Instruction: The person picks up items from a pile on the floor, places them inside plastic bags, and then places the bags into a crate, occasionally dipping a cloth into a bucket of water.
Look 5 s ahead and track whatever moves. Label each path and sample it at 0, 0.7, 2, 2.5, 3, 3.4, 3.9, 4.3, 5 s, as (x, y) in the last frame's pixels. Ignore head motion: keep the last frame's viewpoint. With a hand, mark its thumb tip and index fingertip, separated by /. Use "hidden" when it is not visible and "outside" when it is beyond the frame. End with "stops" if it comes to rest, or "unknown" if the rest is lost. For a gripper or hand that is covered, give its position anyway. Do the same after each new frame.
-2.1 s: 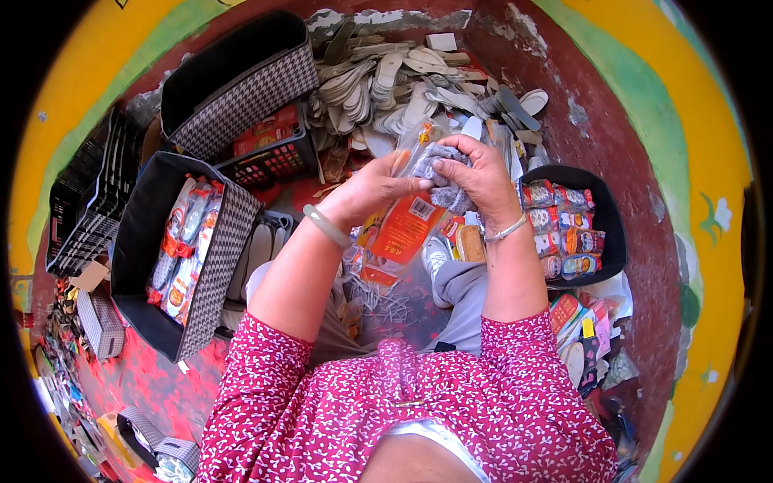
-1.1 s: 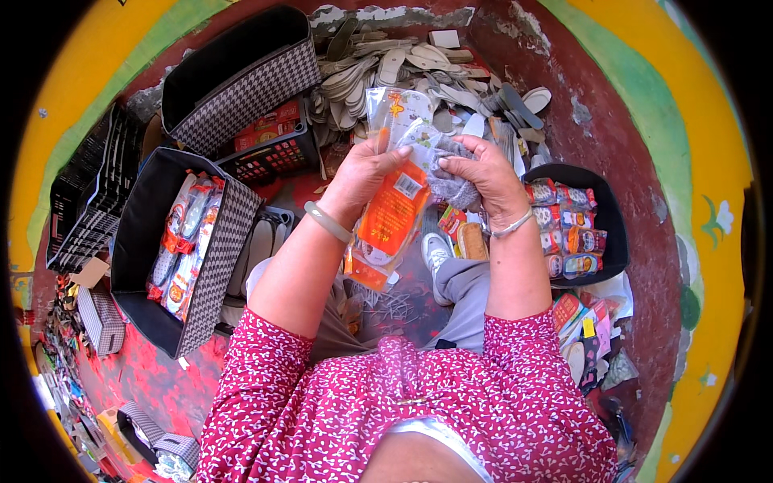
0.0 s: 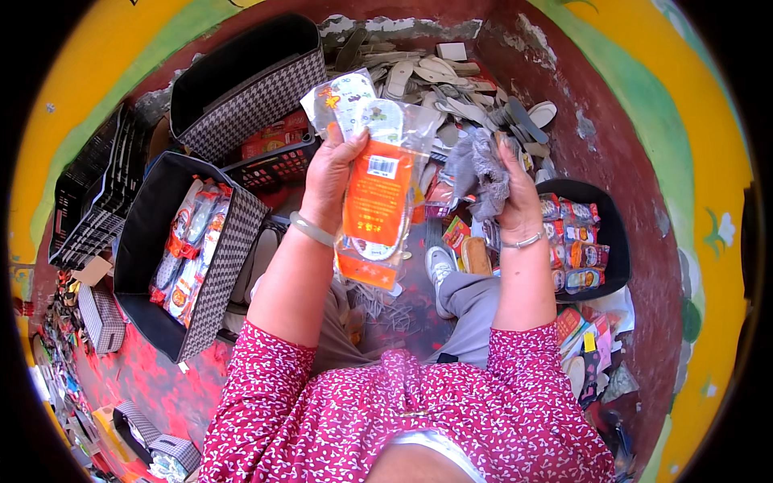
grey wiping cloth: (479, 171) (439, 180) (407, 209) (412, 187) (548, 156) (494, 179) (480, 189) (552, 169) (446, 145)
orange and clear insole packet: (379, 193) (409, 208) (401, 154) (445, 157) (441, 194) (413, 204) (419, 213) (418, 189) (424, 167)
orange and clear insole packet: (350, 151) (392, 163) hidden hidden (414, 240) (398, 246) (405, 259) (404, 247) (434, 230)
left hand: (362, 130)/(367, 115) (408, 150)/(412, 137) (384, 153)/(404, 141) (426, 197)/(439, 167) (409, 220)/(439, 180) (389, 222)/(422, 194) (417, 224)/(435, 212) (399, 202)/(414, 186) (414, 165)/(428, 161)
right hand: (506, 140)/(477, 140) (442, 164)/(442, 145) (418, 214)/(402, 201) (421, 178)/(415, 153) (569, 146)/(555, 123) (523, 150)/(491, 129) (477, 147)/(481, 147) (584, 153)/(573, 150) (439, 152)/(450, 124)

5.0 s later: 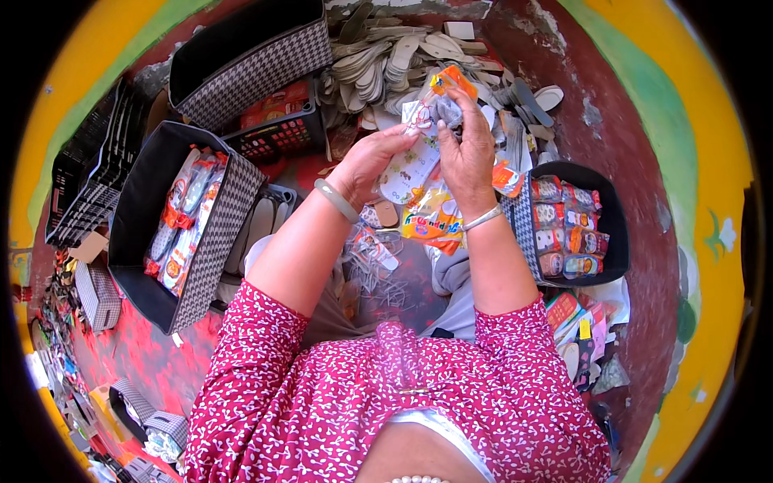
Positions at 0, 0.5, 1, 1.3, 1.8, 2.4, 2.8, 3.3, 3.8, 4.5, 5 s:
grey wiping cloth: (448, 114) (384, 160) (425, 146) (508, 112) (412, 161) (523, 115) (422, 127) (537, 123) (500, 130) (469, 157) (453, 163)
orange and clear insole packet: (425, 135) (403, 110) (438, 124) (439, 144) (412, 113) (424, 121) (445, 124) (436, 121) (405, 110) (437, 116) (415, 127)
orange and clear insole packet: (432, 199) (433, 199) (434, 198) (444, 205) (425, 174) (441, 177) (435, 200) (439, 186) (430, 163) (425, 164) (416, 150)
left hand: (415, 132)/(429, 130) (381, 111)/(409, 110) (413, 129)/(429, 126) (425, 139)/(439, 141) (393, 113)/(413, 108) (411, 149)/(428, 119) (420, 176)/(443, 132) (410, 163)/(435, 116) (382, 108)/(400, 106) (419, 124)/(430, 121) (404, 111)/(421, 111)
right hand: (441, 120)/(454, 93) (396, 167)/(384, 148) (445, 151)/(428, 134) (517, 110)/(517, 95) (431, 163)/(414, 148) (539, 117)/(534, 98) (433, 133)/(426, 109) (548, 114)/(546, 99) (529, 112)/(500, 101) (454, 133)/(452, 123) (436, 145)/(429, 131)

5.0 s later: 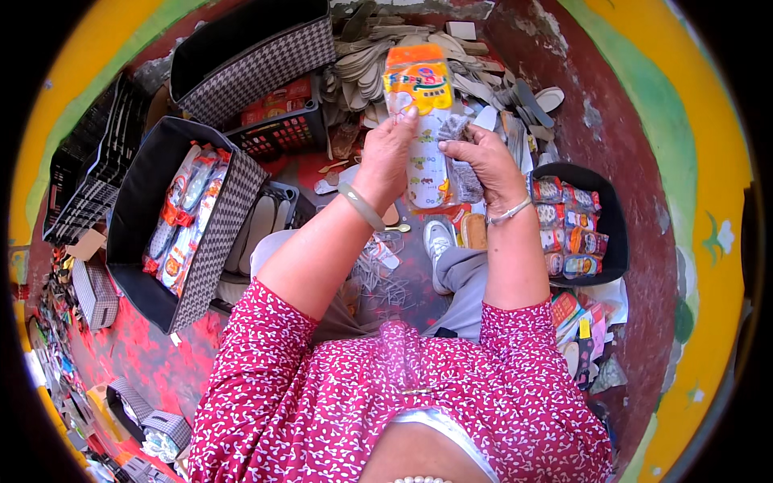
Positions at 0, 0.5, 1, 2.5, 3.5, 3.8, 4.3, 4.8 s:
grey wiping cloth: (460, 163) (442, 164) (487, 174) (458, 143) (455, 175) (455, 173) (441, 179) (357, 180)
orange and clear insole packet: (424, 127) (374, 100) (386, 99) (174, 188) stops
orange and clear insole packet: (424, 149) (416, 135) (431, 131) (412, 133) (413, 145) (407, 135) (383, 146) (378, 138)
left hand: (412, 110)/(428, 111) (362, 91)/(380, 84) (373, 87)/(397, 81) (177, 171)/(187, 169) (201, 181)/(206, 149) (189, 92)/(205, 98) (370, 105)/(409, 85) (354, 98)/(407, 93)
right hand: (444, 145)/(437, 130) (434, 170)/(425, 154) (464, 149)/(457, 134) (438, 135)/(436, 124) (437, 149)/(434, 138) (434, 143)/(424, 139) (420, 153)/(407, 143) (360, 200)/(351, 161)

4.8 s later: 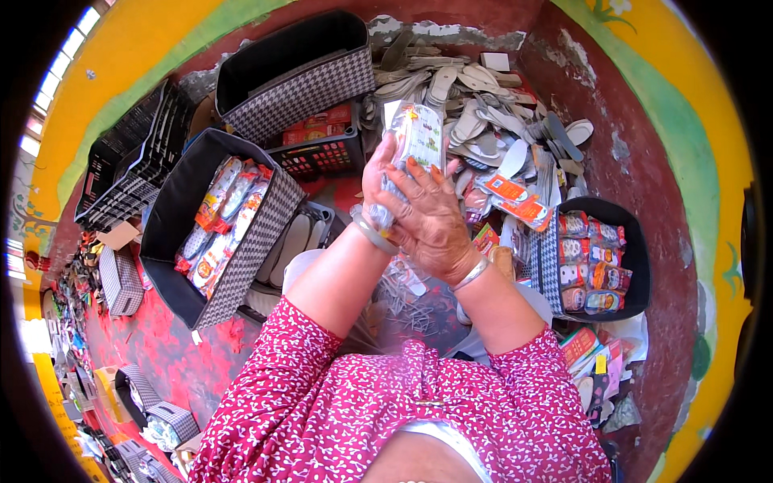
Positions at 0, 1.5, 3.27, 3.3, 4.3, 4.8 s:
grey wiping cloth: (386, 208) (397, 192) (388, 207) (394, 195) (461, 146) (516, 166)
orange and clear insole packet: (408, 169) (419, 184) (415, 180) (416, 183) (434, 199) (439, 210)
left hand: (387, 131)/(437, 128) (400, 145)/(435, 143) (388, 144)/(426, 147) (389, 148)/(424, 150) (428, 168)/(454, 149) (437, 176)/(466, 161)
right hand: (389, 227)/(382, 190) (403, 198)/(394, 168) (398, 216)/(389, 187) (401, 208)/(394, 179) (459, 160)/(469, 132) (538, 142)/(525, 132)

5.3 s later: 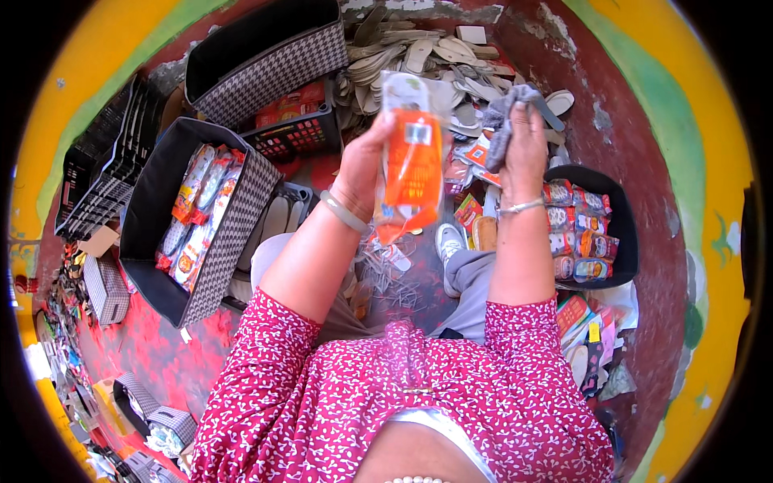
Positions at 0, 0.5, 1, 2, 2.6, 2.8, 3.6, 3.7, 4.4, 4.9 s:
grey wiping cloth: (505, 121) (405, 132) (376, 151) (393, 155) (432, 163) (431, 163) (414, 122) (407, 117) (452, 120) (448, 149)
orange and clear insole packet: (411, 157) (391, 142) (363, 123) (341, 101) (358, 119) (358, 114) (367, 110) (361, 114) (347, 109) (327, 96)
left hand: (395, 117)/(432, 115) (380, 115)/(401, 107) (330, 112)/(376, 100) (356, 105)/(355, 78) (400, 118)/(410, 115) (390, 122)/(403, 106) (406, 128)/(424, 115) (393, 124)/(416, 110) (361, 104)/(381, 91) (318, 89)/(344, 68)
right hand: (520, 103)/(509, 96) (411, 141)/(418, 116) (383, 169)/(377, 144) (393, 138)/(398, 111) (445, 129)/(447, 119) (440, 127)/(446, 115) (419, 129)/(433, 93) (413, 129)/(417, 98) (463, 118)/(473, 87) (455, 133)/(445, 118)

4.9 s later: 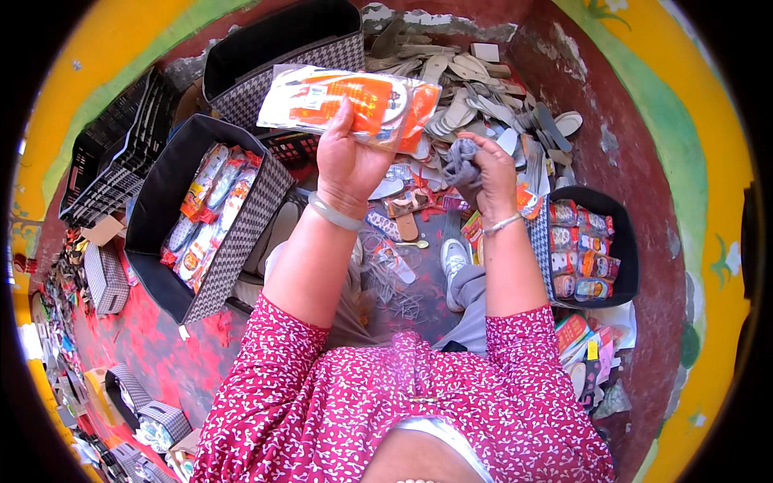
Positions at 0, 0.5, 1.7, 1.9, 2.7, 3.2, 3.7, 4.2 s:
grey wiping cloth: (461, 165) (456, 160) (377, 192) (387, 204) (411, 168) (425, 161) (455, 151) (498, 149)
orange and clear insole packet: (350, 106) (419, 105) (390, 120) (390, 118) (436, 127) (433, 162) (443, 191) (444, 176)
left hand: (342, 99)/(368, 79) (389, 116)/(415, 133) (364, 118)/(403, 110) (360, 114)/(402, 104) (419, 162)/(434, 105) (426, 185)/(447, 137) (453, 215)/(469, 167) (439, 185)/(457, 126)
right hand: (469, 150)/(460, 135) (462, 148)/(463, 132) (395, 194)/(375, 171) (398, 206)/(380, 183) (435, 176)/(418, 146) (438, 170)/(435, 138) (462, 157)/(463, 128) (500, 134)/(505, 117)

